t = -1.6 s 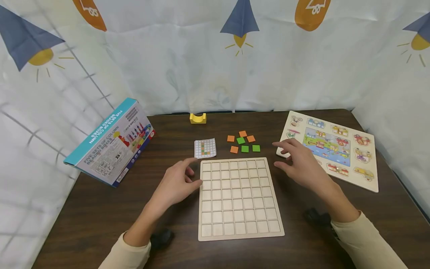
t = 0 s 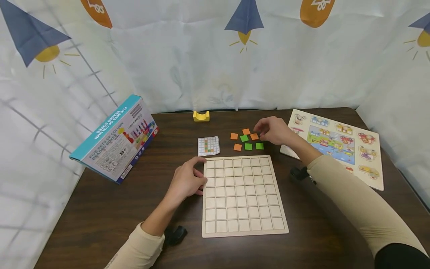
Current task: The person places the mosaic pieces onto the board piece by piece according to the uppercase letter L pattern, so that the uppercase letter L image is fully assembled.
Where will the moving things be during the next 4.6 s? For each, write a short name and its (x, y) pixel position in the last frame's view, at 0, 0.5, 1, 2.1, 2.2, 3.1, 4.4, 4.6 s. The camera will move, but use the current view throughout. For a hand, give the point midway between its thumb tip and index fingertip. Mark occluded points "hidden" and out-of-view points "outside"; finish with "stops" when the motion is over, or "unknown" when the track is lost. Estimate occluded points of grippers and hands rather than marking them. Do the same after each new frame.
orange square tile: (254, 136) (254, 137) (254, 136) (257, 135) (258, 134) (254, 142) (238, 159) (235, 162)
right hand: (253, 135) (249, 136) (249, 137) (253, 135) (253, 135) (251, 143) (233, 162) (230, 166)

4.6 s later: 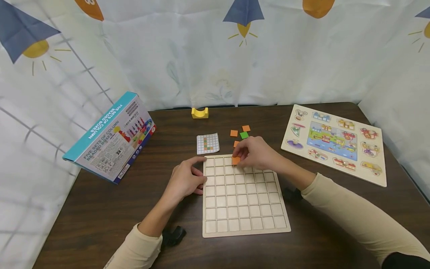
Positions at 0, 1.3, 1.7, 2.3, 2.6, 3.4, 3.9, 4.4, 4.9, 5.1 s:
orange square tile: (236, 161) (229, 169) stops
right hand: (230, 165) (224, 172) (223, 173) (223, 173) (223, 172) (233, 159) (242, 148) (252, 140) (255, 143) (255, 144)

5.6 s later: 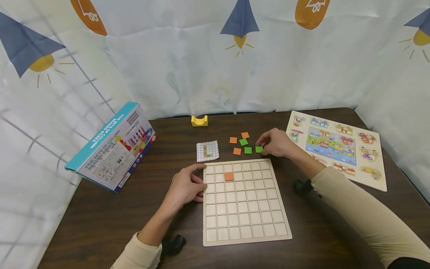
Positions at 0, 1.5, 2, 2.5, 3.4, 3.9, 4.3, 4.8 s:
green square tile: (259, 149) (257, 149) (254, 154) (250, 159) (238, 174) (233, 181) (231, 184) (229, 186)
right hand: (254, 150) (253, 150) (250, 155) (246, 162) (234, 178) (228, 185) (226, 188) (225, 189)

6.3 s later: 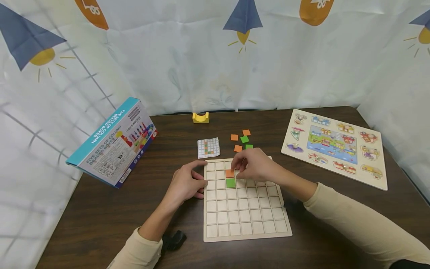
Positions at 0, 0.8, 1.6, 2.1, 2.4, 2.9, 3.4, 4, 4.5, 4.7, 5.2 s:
orange square tile: (246, 132) (246, 132) (246, 132) (246, 133) (246, 133) (247, 133) (249, 133) (252, 136) (251, 141) (250, 143) (248, 150)
right hand: (230, 175) (241, 149) (244, 133) (241, 133) (241, 134) (241, 133) (244, 133) (246, 136) (245, 141) (244, 144) (242, 152)

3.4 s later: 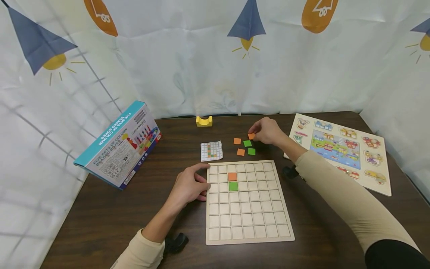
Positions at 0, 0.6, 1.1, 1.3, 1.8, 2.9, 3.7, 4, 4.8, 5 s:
orange square tile: (251, 136) (254, 139) (253, 144) (252, 146) (250, 153) (244, 169) (240, 181) (238, 185) (236, 194) (235, 196)
right hand: (247, 136) (249, 139) (248, 144) (247, 147) (245, 155) (239, 173) (234, 185) (233, 189) (231, 198) (231, 200)

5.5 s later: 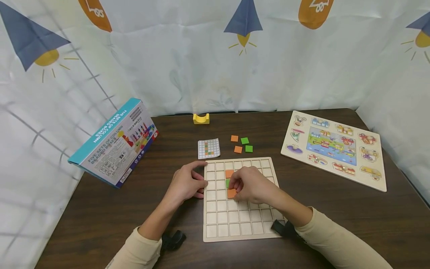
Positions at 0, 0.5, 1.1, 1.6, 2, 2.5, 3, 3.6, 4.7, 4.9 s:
right hand: (227, 197) (227, 197) (231, 188) (238, 172) (244, 155) (244, 149) stops

